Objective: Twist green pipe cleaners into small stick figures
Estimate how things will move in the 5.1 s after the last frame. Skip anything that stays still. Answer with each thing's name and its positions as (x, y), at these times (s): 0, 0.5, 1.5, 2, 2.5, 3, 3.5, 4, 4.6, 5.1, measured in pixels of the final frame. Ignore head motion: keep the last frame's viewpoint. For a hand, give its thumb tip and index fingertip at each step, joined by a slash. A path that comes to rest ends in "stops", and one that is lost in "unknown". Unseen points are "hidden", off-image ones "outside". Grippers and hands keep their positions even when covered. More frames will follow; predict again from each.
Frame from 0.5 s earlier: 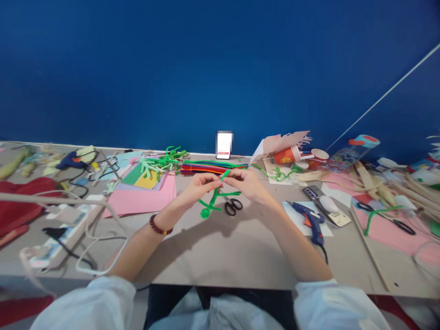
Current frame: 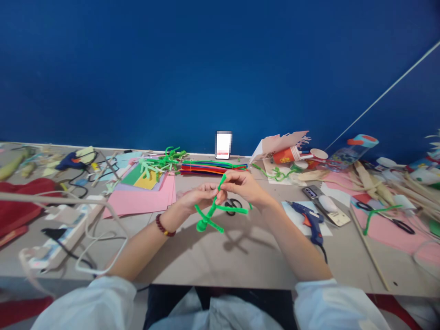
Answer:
green pipe cleaner stick figure: (214, 205) (216, 188) (215, 186) (216, 180) (218, 176) (213, 195) (210, 189) (208, 204) (212, 190) (211, 193)
left hand: (218, 190)/(217, 199) (221, 181)/(218, 182) (197, 165)/(221, 179) (218, 182)/(218, 176) (215, 179)/(217, 185) (219, 182)/(221, 193) (219, 179)/(218, 185) (218, 189)/(217, 199) (218, 179)/(218, 185) (218, 180)/(218, 187)
right hand: (221, 185)/(225, 190) (221, 175)/(227, 180) (224, 170)/(229, 176) (221, 172)/(227, 180) (220, 176)/(222, 178) (221, 178)/(224, 181) (221, 176)/(225, 179) (219, 184)/(222, 189) (219, 175)/(224, 179) (221, 175)/(225, 179)

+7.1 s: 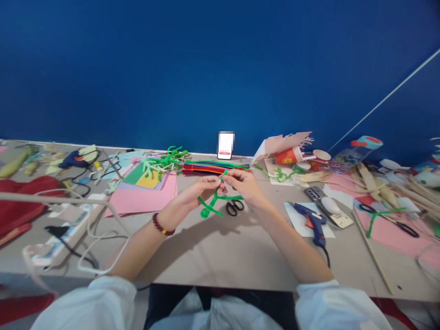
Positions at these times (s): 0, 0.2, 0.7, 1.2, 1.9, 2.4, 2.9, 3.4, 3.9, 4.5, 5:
green pipe cleaner stick figure: (215, 195) (216, 205) (216, 193) (211, 198) (220, 182) (214, 191) (217, 186) (214, 194) (217, 201) (214, 193) (212, 200)
left hand: (222, 183)/(221, 189) (222, 189)/(221, 198) (222, 181)/(220, 185) (220, 184)/(219, 195) (220, 182)/(221, 182) (223, 178)/(221, 185) (225, 182)/(221, 181) (223, 180)/(221, 185) (224, 183)/(222, 190) (222, 181)/(222, 183) (221, 183)/(219, 194)

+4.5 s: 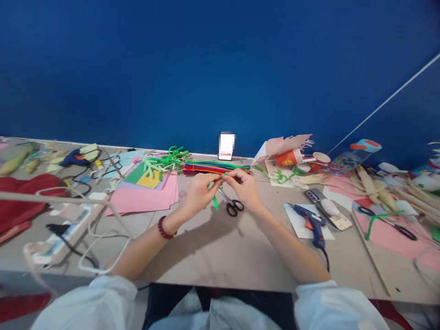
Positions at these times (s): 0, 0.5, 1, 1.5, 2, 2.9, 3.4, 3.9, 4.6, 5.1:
green pipe cleaner stick figure: (215, 193) (213, 200) (219, 185) (214, 196) (214, 191) (218, 203) (223, 194) (225, 196) (216, 192) (213, 202)
left hand: (223, 181)/(224, 183) (223, 184)/(220, 195) (218, 174)/(217, 165) (223, 180)/(222, 189) (223, 177)/(225, 181) (224, 185)/(223, 194) (213, 166)/(228, 180) (215, 166)/(228, 184) (224, 181)/(222, 186) (224, 185)/(218, 198)

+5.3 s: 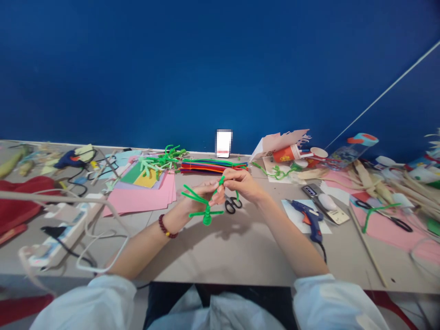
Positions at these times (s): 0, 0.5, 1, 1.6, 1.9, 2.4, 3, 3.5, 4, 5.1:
green pipe cleaner stick figure: (210, 202) (216, 188) (217, 179) (212, 196) (213, 190) (213, 194) (218, 191) (212, 193) (216, 185) (214, 195)
left hand: (219, 186)/(213, 198) (209, 166)/(220, 178) (220, 181)/(219, 182) (220, 179)/(217, 190) (223, 180)/(220, 182) (221, 181)/(220, 189) (225, 183)/(221, 179) (218, 181)/(217, 186) (203, 163)/(213, 168) (222, 181)/(221, 186)
right hand: (223, 184)/(221, 185) (224, 172)/(228, 176) (223, 173)/(225, 177) (222, 173)/(222, 180) (222, 172)/(225, 175) (222, 175)/(224, 180) (222, 172)/(225, 174) (221, 174)/(221, 178) (224, 171)/(225, 174) (222, 173)/(224, 178)

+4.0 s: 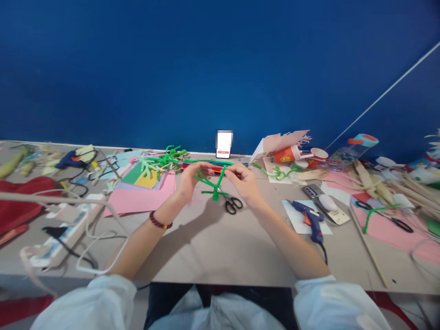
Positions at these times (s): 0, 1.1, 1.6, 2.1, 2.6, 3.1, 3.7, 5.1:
green pipe cleaner stick figure: (217, 185) (215, 195) (218, 188) (217, 202) (220, 192) (216, 202) (222, 186) (218, 196)
left hand: (204, 164)/(213, 169) (222, 181)/(222, 186) (221, 178)/(221, 179) (222, 189)/(223, 192) (225, 181)/(222, 184) (222, 188)/(221, 195) (213, 169)/(214, 173) (225, 186)/(223, 191)
right hand: (225, 171)/(226, 174) (223, 174)/(225, 179) (222, 174)/(223, 175) (223, 183)/(224, 185) (222, 176)/(224, 178) (221, 181)/(224, 189) (224, 171)/(228, 174) (222, 177)/(225, 181)

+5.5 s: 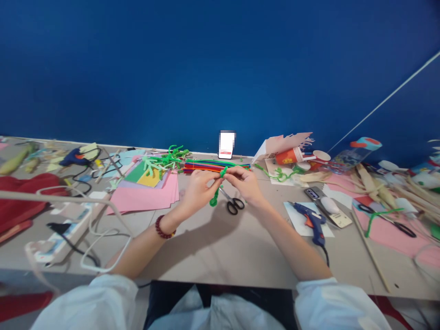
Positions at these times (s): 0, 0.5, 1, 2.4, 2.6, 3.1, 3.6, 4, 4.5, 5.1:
green pipe cleaner stick figure: (218, 187) (219, 193) (220, 184) (226, 193) (224, 192) (220, 203) (222, 185) stops
left hand: (223, 180)/(223, 183) (225, 181)/(224, 185) (224, 181)/(221, 178) (229, 185)/(227, 184) (227, 181)/(226, 184) (225, 190)/(224, 198) (220, 175)/(218, 169) (224, 180)/(224, 184) stops
right hand: (223, 176)/(225, 174) (225, 175)/(225, 179) (224, 174)/(227, 176) (225, 178)/(229, 179) (224, 176)/(227, 178) (226, 183)/(230, 192) (228, 171)/(232, 175) (225, 178)/(225, 176) stops

